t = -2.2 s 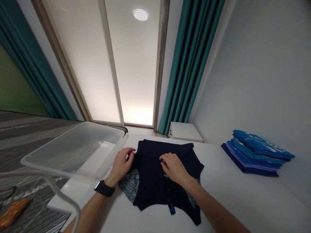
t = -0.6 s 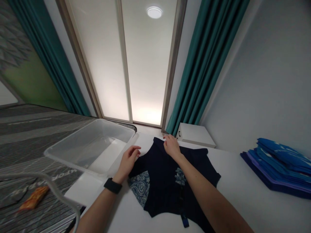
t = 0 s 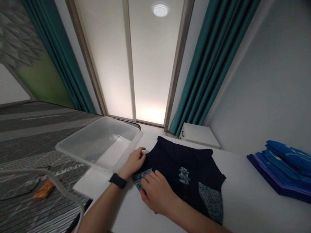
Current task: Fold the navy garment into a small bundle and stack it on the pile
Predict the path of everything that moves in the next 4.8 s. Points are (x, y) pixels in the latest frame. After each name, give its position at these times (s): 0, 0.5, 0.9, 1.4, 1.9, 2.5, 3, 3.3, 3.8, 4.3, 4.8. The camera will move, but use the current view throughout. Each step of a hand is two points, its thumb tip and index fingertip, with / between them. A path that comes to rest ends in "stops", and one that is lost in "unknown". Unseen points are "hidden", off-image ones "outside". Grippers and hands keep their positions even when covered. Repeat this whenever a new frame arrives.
navy shirt with patterned sleeves: (180, 177) (180, 177) (183, 176) (185, 176) (186, 177) (184, 178) (183, 178) (183, 178) (184, 178) stops
left hand: (144, 155)/(147, 151) (145, 151)/(146, 147) (146, 157)/(152, 147) (151, 154)/(155, 149) (155, 172)/(167, 172) (146, 197)/(150, 198) (145, 213)/(154, 206) (145, 194)/(150, 194) (138, 180)/(136, 183) (152, 170)/(153, 174) (164, 173)/(167, 170)
right hand: (141, 190)/(143, 186) (147, 185)/(146, 186) (165, 180)/(166, 187) (169, 184)/(165, 184) (175, 186)/(168, 190) (174, 185)/(167, 187) (163, 218)/(157, 217) (162, 218)/(156, 217) (167, 206)/(157, 208) (168, 199)/(159, 205) (169, 200)/(158, 198)

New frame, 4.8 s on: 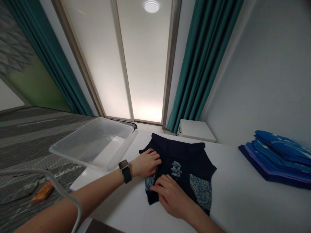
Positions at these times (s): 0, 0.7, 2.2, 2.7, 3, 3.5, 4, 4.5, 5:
left hand: (157, 168)/(159, 166) (138, 151)/(143, 145) (147, 149)/(150, 145) (151, 153)/(152, 147) (156, 176)/(156, 158) (152, 193)/(158, 168) (156, 191)/(160, 168) (156, 194)/(166, 176) (150, 199)/(158, 203)
right hand: (160, 193)/(149, 192) (160, 185)/(151, 184) (161, 159)/(157, 151) (164, 159)/(161, 151) (164, 159)/(160, 152) (164, 160)/(160, 153) (173, 160)/(166, 157) (172, 168)/(167, 166) (172, 168)/(167, 166)

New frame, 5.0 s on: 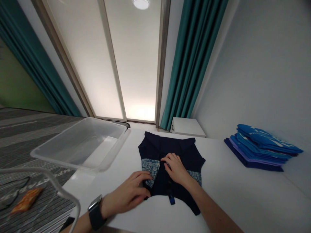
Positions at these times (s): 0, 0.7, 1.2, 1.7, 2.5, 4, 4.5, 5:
left hand: (145, 194)/(152, 197) (139, 200)/(144, 203) (139, 191)/(151, 179) (150, 186)/(158, 169) (144, 147)/(147, 145) (155, 140)/(159, 142) (140, 147)/(144, 148) (144, 149)/(147, 148)
right hand: (166, 163)/(161, 162) (165, 163)/(161, 162) (177, 152)/(171, 151) (188, 146)/(184, 142) (164, 167)/(158, 158) (178, 157)/(171, 155) stops

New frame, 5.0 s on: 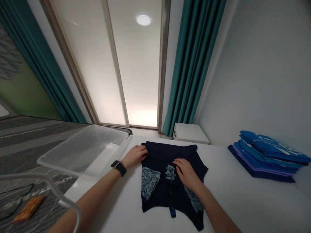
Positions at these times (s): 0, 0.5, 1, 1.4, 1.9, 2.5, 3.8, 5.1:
left hand: (145, 156)/(148, 156) (144, 159)/(147, 158) (146, 159)/(150, 151) (149, 162)/(152, 155) (148, 162)/(151, 156) (154, 162)/(158, 157) (205, 165)/(205, 166) (149, 145)/(151, 143)
right hand: (178, 167)/(172, 163) (178, 167)/(172, 164) (183, 161)/(179, 159) (179, 149)/(180, 145) (190, 149)/(187, 148) (206, 166)/(202, 166) (208, 166)/(207, 168) (191, 150)/(188, 145)

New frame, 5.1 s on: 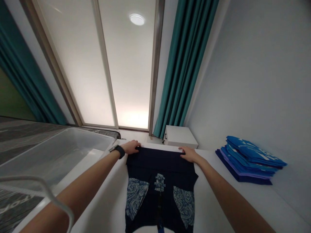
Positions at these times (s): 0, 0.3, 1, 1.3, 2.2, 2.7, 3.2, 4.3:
navy shirt with patterned sleeves: (160, 185) (160, 186) (160, 172) (159, 182) stops
left hand: (137, 152)/(140, 149) (136, 152)/(137, 150) (132, 146)/(132, 146) (117, 180)/(124, 178) (119, 176)/(126, 176) (117, 170)/(120, 166) (120, 185)/(126, 184) (139, 181)/(144, 168)
right hand: (182, 156)/(179, 150) (183, 157)/(181, 156) (192, 155)/(190, 153) (200, 194)/(192, 190) (201, 199)/(194, 194) (205, 188)/(198, 185) (190, 199)/(185, 192) (187, 184)/(182, 174)

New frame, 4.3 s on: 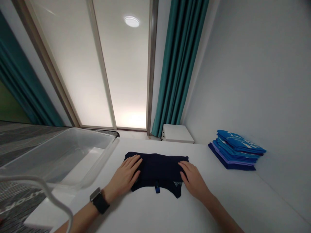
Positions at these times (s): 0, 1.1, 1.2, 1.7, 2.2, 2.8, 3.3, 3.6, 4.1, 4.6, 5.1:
navy shirt with patterned sleeves: (157, 171) (158, 170) (158, 170) (160, 170) (160, 170) (160, 171) (160, 173) (160, 147) (159, 152) (159, 167) (160, 170)
left hand: (139, 171)/(143, 160) (136, 161)/(137, 153) (136, 161)/(136, 153) (135, 160)/(138, 152) (141, 161)/(145, 159) (142, 157)/(145, 153) (138, 161)/(138, 160) (139, 137)/(139, 137) (133, 159)/(136, 159) (141, 170)/(145, 163) (155, 172)/(157, 161)
right hand: (182, 172)/(178, 164) (178, 162)/(180, 155) (178, 162)/(180, 155) (184, 161)/(184, 155) (183, 162)/(177, 157) (179, 159)/(176, 155) (183, 164)/(182, 163) (183, 141)/(182, 142) (186, 162)/(182, 163) (179, 169)/(176, 168) (163, 168)/(161, 158)

